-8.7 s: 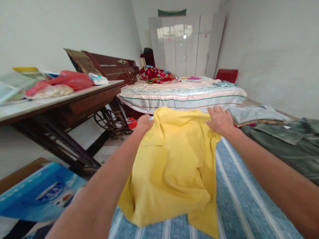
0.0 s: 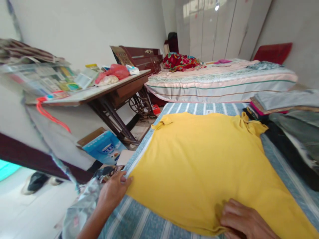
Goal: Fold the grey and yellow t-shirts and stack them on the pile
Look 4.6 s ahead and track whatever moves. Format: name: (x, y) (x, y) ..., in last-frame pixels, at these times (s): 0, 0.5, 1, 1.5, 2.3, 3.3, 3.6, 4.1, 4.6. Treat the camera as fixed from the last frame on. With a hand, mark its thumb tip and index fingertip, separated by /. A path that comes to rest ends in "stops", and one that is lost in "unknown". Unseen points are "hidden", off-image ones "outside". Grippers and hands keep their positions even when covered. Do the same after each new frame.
yellow t-shirt: (204, 169) (200, 169) (193, 168) (192, 162) (193, 160) (196, 155) (195, 151) (196, 150) (198, 152)
right hand: (222, 229)/(228, 236) outside (276, 232)/(271, 214) (299, 208)/(303, 218) (277, 192)/(278, 187) (228, 134)/(230, 129) (225, 120)/(226, 118) (219, 120)/(223, 116) (219, 122)/(223, 119)

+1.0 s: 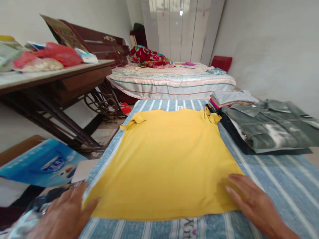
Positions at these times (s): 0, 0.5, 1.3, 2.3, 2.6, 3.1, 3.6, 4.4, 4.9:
yellow t-shirt: (169, 163) (168, 158) (170, 156) (172, 151) (171, 147) (171, 146) (173, 148) (170, 146) (172, 145)
left hand: (97, 193)/(94, 185) (194, 192)/(190, 168) (193, 201)/(192, 173) (158, 130)/(153, 126) (158, 122)/(153, 119) (161, 117)/(156, 115) (162, 115)/(157, 113) (157, 115)/(153, 113) (163, 119)/(159, 117)
right hand: (230, 192)/(227, 181) (241, 171)/(243, 177) (229, 164)/(230, 161) (196, 127)/(197, 123) (193, 116)/(194, 115) (189, 117)/(191, 113) (189, 118)/(192, 116) (195, 128)/(197, 123) (207, 145)/(210, 136)

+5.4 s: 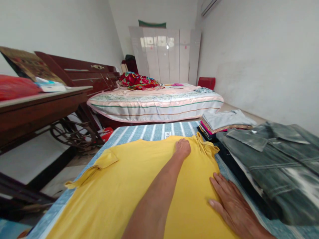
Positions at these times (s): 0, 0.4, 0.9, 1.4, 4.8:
yellow t-shirt: (145, 189) (141, 183) (145, 184) (146, 182) (140, 215)
left hand: (188, 145)/(188, 145) (189, 144)/(189, 140) (193, 144)/(194, 142) (195, 142)/(194, 141) (150, 145)/(151, 146)

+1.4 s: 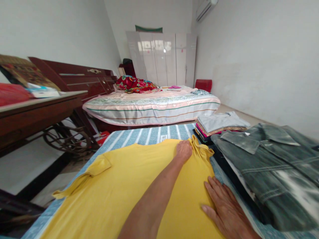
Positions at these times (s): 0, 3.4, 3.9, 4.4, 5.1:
yellow t-shirt: (140, 189) (134, 225) outside outside outside
left hand: (191, 146)/(190, 145) (145, 149)/(146, 151) (149, 151)/(148, 154) (137, 190)/(129, 180) unknown

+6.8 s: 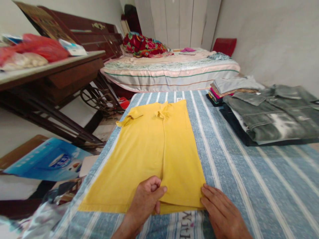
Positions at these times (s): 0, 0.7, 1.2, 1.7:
left hand: (166, 185)/(160, 193) (171, 182)/(165, 186) (163, 182)/(159, 180) (160, 187)/(157, 175)

